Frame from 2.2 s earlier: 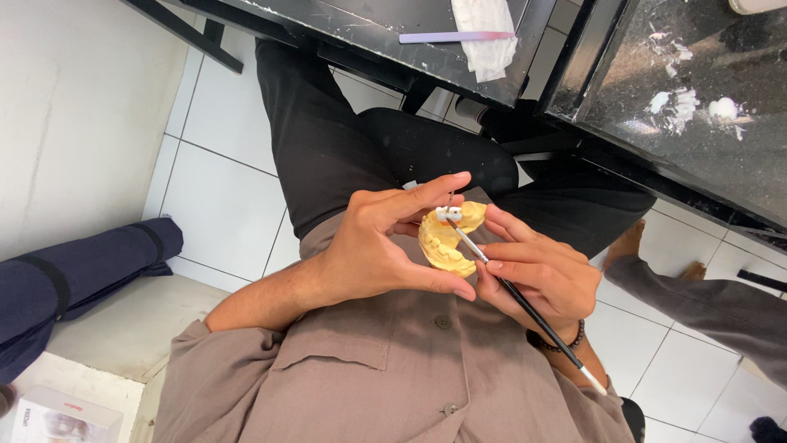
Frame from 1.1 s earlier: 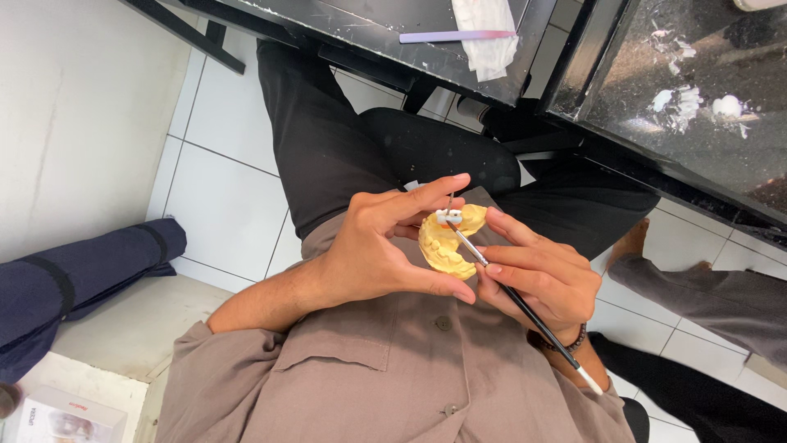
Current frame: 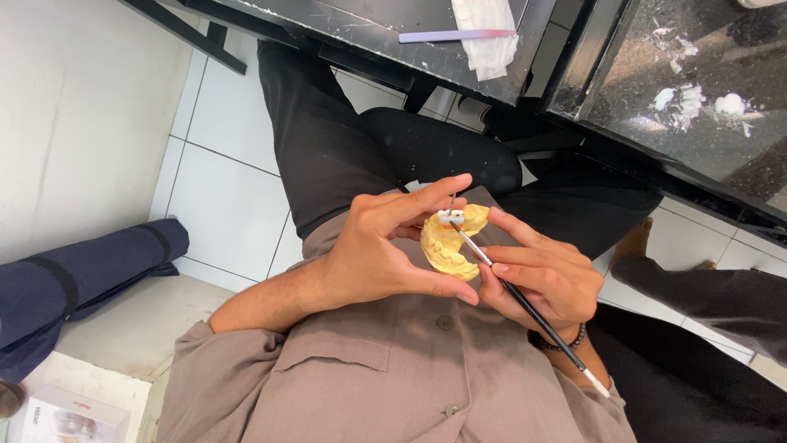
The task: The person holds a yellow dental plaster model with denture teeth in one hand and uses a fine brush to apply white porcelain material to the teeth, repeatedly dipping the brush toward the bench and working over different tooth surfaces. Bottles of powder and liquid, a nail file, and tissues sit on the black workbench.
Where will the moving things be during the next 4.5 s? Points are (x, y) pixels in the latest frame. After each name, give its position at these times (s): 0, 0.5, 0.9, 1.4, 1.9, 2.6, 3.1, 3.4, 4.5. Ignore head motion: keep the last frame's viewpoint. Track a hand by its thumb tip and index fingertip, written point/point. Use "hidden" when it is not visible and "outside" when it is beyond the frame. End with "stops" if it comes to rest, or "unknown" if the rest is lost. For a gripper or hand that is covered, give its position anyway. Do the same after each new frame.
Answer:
fine black brush with white end: (530, 308) (569, 296) (560, 299) (555, 297) (556, 297) (535, 307) (529, 308) (533, 310) (577, 305)
left hand: (465, 300)/(467, 174) (460, 282)/(491, 205) (458, 282)/(489, 205) (459, 283)/(486, 200) (460, 286)/(487, 199) (460, 290)/(470, 172) unknown
right hand: (475, 264)/(500, 260) (504, 246)/(517, 250) (494, 243)/(508, 247) (490, 243)/(505, 245) (492, 245)/(505, 245) (483, 255)/(509, 258) (475, 262)/(499, 258) (478, 264)/(505, 261) (508, 251)/(522, 250)

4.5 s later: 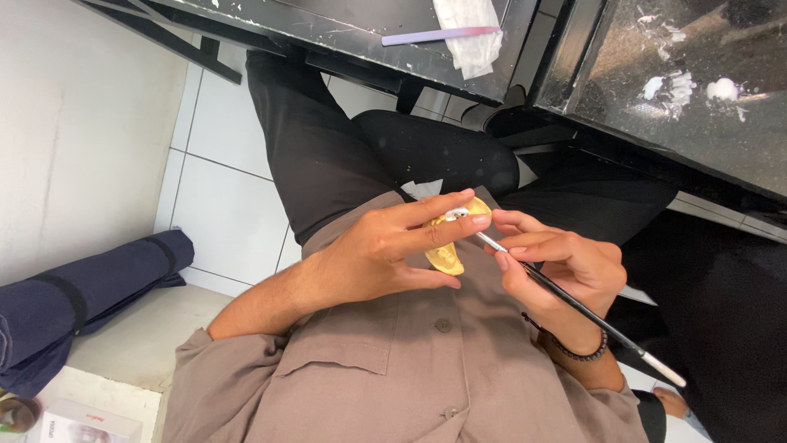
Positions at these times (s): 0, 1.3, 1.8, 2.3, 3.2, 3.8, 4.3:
yellow dental plaster model: (445, 244) (422, 150) (404, 135) (380, 136) (395, 138) (434, 166) (443, 183)
fine black brush with white end: (571, 302) hidden outside (471, 64) (578, 134) (576, 210) (583, 225)
left hand: (453, 288)/(485, 221) (428, 217)/(425, 94) (415, 201)/(402, 79) (397, 201)/(373, 80) (409, 204)/(395, 82) (450, 222)/(460, 120) (454, 234)/(479, 150)
right hand: (499, 249)/(513, 248) outside (737, 93)/(776, 65) (464, 71)/(473, 45) (556, 112)/(561, 108) (500, 181)/(510, 173) (492, 186)/(507, 183)

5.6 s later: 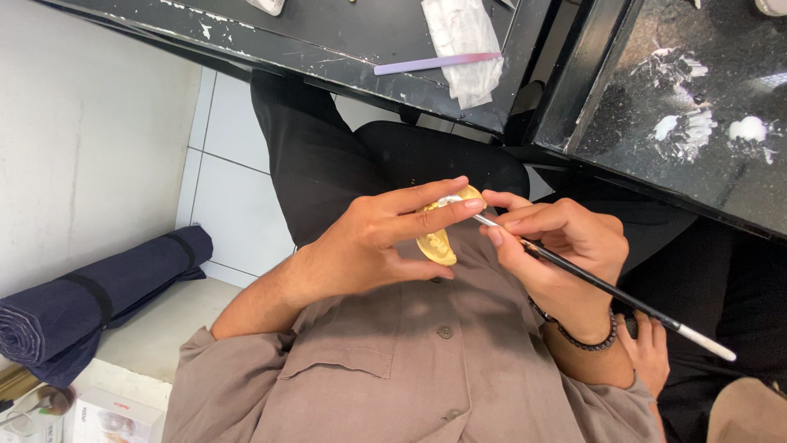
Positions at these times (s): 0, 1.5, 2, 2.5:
fine black brush with white end: (593, 281) (575, 297) stops

